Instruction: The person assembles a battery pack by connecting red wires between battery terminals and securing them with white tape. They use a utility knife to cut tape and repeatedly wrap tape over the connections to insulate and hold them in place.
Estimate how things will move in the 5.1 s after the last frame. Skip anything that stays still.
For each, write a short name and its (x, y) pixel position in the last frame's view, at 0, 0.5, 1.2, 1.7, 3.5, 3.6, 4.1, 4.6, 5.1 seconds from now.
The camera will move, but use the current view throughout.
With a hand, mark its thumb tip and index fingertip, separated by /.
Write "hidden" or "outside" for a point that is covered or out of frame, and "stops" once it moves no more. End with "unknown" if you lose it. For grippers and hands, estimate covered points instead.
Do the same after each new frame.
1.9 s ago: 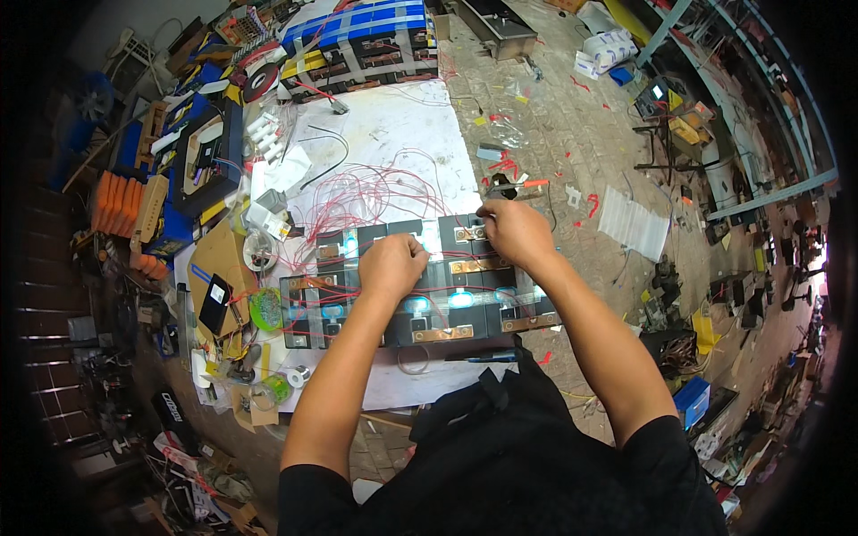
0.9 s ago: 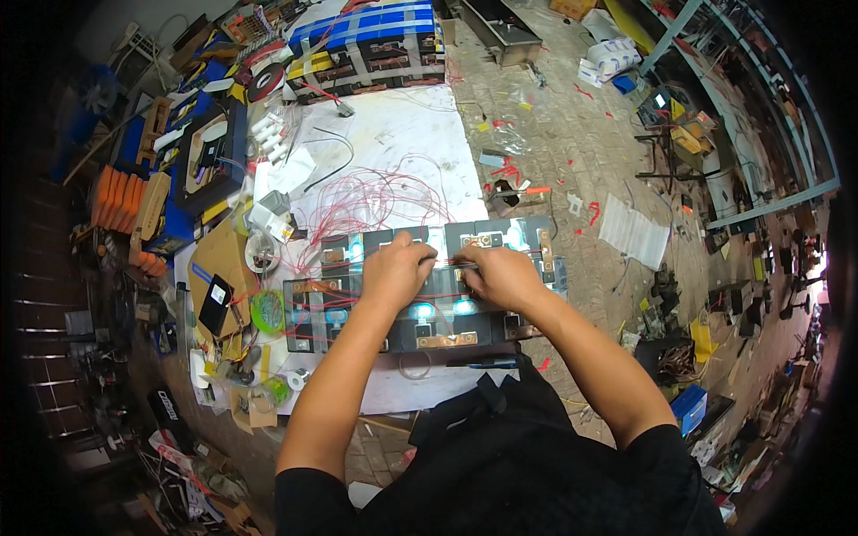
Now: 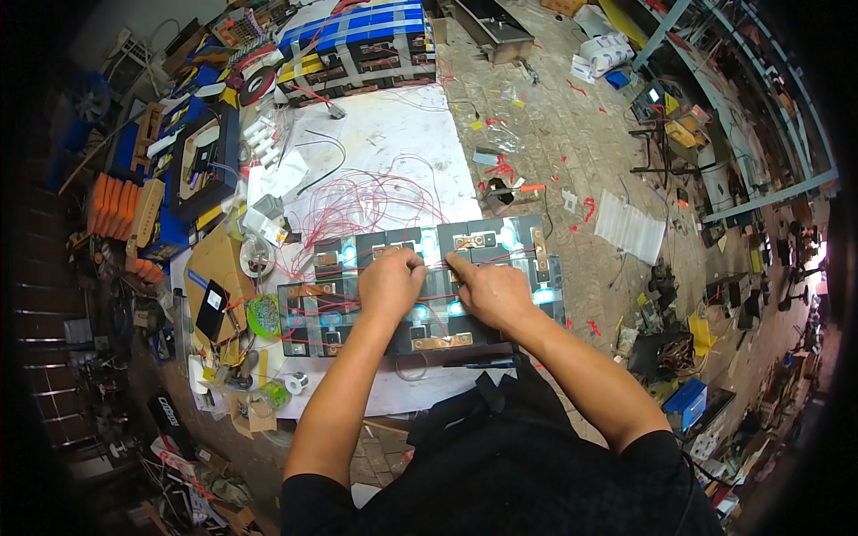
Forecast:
roll of white tape: (412, 364) (412, 364) (412, 364) (412, 364) (451, 388) (451, 396) (428, 401) (424, 407) (420, 406)
left hand: (424, 270)/(417, 270) (423, 268)/(413, 269) (419, 266)/(401, 264) (420, 270)/(404, 272) (463, 400)/(456, 400) (460, 402)/(451, 408) (458, 416)/(460, 411) (461, 417)/(461, 420) (459, 420)/(455, 422)
right hand: (467, 288)/(456, 258) (454, 270)/(457, 268) (447, 264)/(452, 262) (488, 382)/(486, 374) (480, 402)/(481, 395) (483, 410)/(482, 403) (497, 433)/(489, 431) (504, 425)/(497, 423) (504, 432)/(494, 430)

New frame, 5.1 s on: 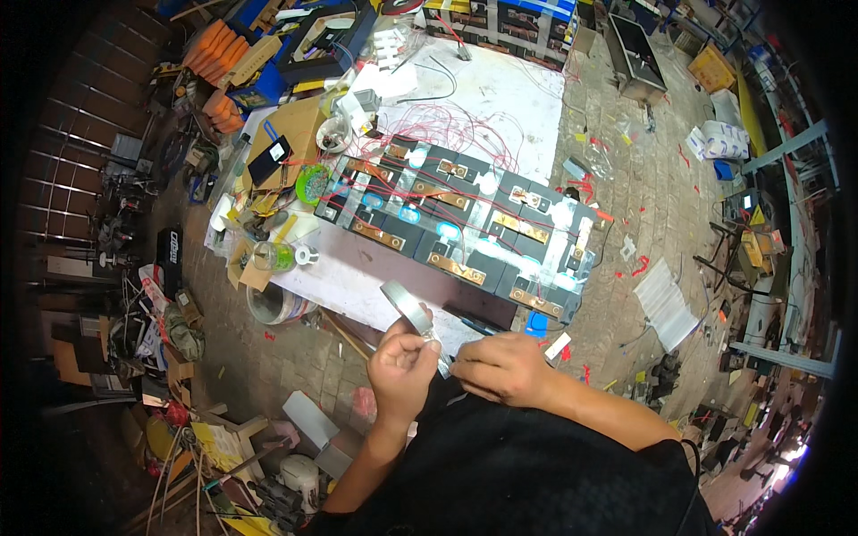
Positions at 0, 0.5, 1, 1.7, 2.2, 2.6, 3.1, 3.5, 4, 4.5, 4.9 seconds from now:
roll of white tape: (406, 307) (384, 303) (387, 295) (391, 283) (403, 299) (377, 298) (407, 285) stops
blue and black utility knife: (475, 323) (470, 319) (459, 329) (443, 323) (438, 284) (467, 326) (471, 319) (473, 317) (476, 315) stops
short strip of white tape: hidden hidden hidden (402, 338) (407, 354) (391, 327) (430, 304) (429, 321) (455, 275) (506, 249) (501, 231)
left hand: (431, 344)/(427, 344) (406, 335)/(403, 336) (401, 328)/(399, 333) (401, 321)/(393, 323) (407, 335)/(400, 339) (392, 314)/(389, 320) (430, 305)/(427, 309) (427, 304)/(426, 304) (451, 268)/(458, 270) (489, 194)/(502, 182) (484, 198)/(485, 194)
right hand: (464, 379)/(458, 368) (483, 342)/(488, 320) (476, 345)/(471, 332) (454, 346)/(460, 323) (443, 317)/(455, 293) (476, 343)/(481, 328) (482, 341)/(484, 322) (468, 335)/(465, 324) (461, 298)/(456, 279) (510, 257)/(514, 255) (499, 240)/(501, 237)

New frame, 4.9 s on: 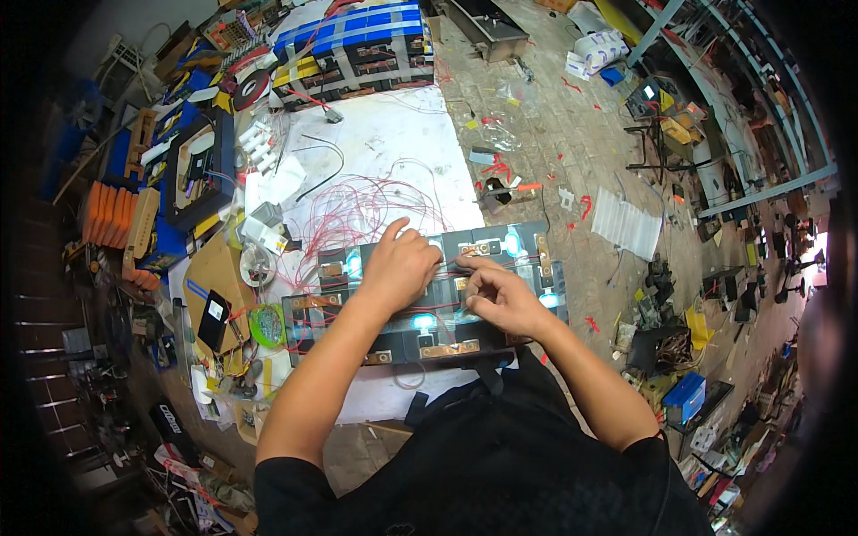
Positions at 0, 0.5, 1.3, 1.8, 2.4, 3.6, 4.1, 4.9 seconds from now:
short strip of white tape: (468, 295) (461, 294) (457, 291) (443, 283) (441, 284) (441, 275) stops
left hand: (433, 267)/(431, 263) (427, 281)/(426, 278) (430, 275)/(415, 274) (429, 272)/(408, 262) (430, 272)/(410, 261) (430, 270)/(410, 261) (428, 270)/(407, 261) (423, 271)/(397, 260)
right hand: (471, 303)/(471, 299) (467, 306)/(465, 301) (470, 300)/(470, 297) (448, 281)/(454, 286) (447, 281)/(453, 276) (450, 306)/(451, 275) (453, 306)/(450, 263) (454, 315)/(448, 268)

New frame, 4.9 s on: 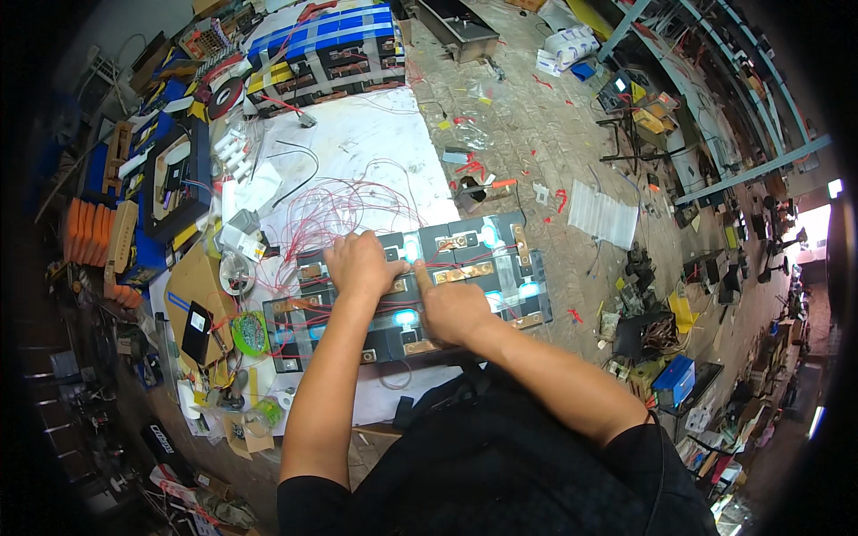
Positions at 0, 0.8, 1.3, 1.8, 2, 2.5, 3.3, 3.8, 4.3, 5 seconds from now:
left hand: (401, 267)/(375, 258) (448, 262)/(419, 262) (421, 271)/(403, 279) (426, 414)/(427, 420) (439, 411)/(438, 417) (428, 402)/(425, 406) (344, 375)/(339, 373) (294, 333)/(277, 321) (282, 329)/(274, 323) (304, 331)/(303, 316)
right hand: (435, 309)/(426, 262) (511, 305)/(506, 292) (533, 267)/(526, 260) (550, 258)/(548, 263) (542, 256)/(539, 258) (565, 251)/(561, 251) (485, 367)/(482, 360) (451, 362)/(448, 353) (344, 350)/(348, 339) (364, 335)/(358, 316)

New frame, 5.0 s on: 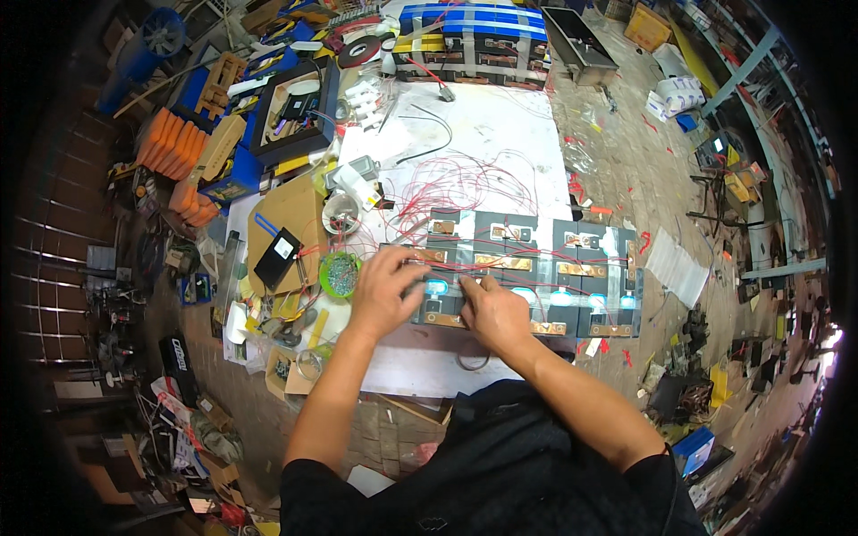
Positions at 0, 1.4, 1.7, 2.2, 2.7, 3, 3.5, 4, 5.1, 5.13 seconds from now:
bunch of thin red wires: (456, 206) (457, 206) (457, 206) (458, 207) (455, 207) (453, 205) (448, 209) (433, 216) stops
left hand: (415, 283)/(420, 268) (453, 293)/(450, 284) (447, 290)/(444, 273) (450, 292)/(447, 283) (407, 288)/(384, 271) (401, 287)/(382, 266) (389, 285)/(378, 253) (345, 245)/(334, 236) (353, 205)/(358, 214) (355, 203)/(358, 213)
right hand: (470, 305)/(469, 285) (483, 302)/(488, 268) (479, 304)/(479, 275) (475, 313)/(467, 283) stops

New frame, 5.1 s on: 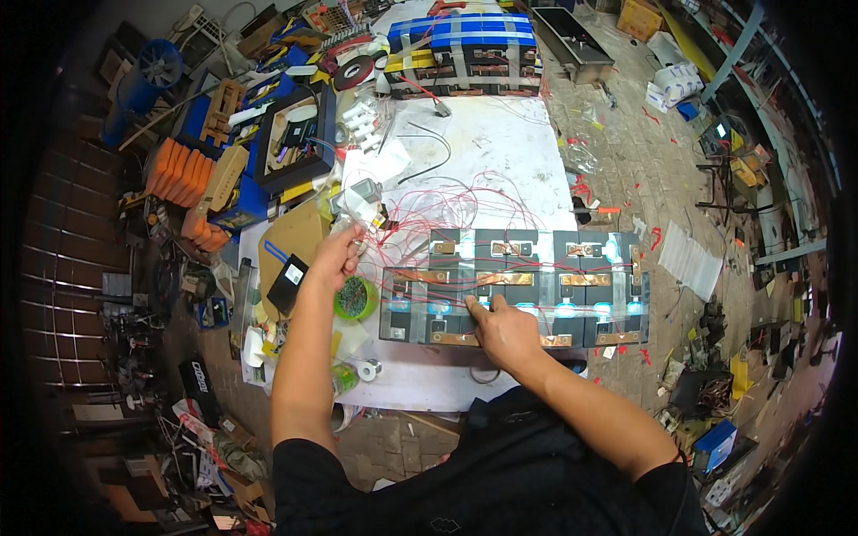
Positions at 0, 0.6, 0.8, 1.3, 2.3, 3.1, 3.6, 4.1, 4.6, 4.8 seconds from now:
left hand: (358, 228)/(362, 237) (343, 233)/(348, 239) (347, 239)/(350, 244) (447, 300)/(451, 285) (455, 303)/(456, 296) (455, 300)/(453, 290) (451, 297)/(448, 292) (461, 301)/(449, 300) (458, 297)/(443, 298) (454, 298)/(443, 298)

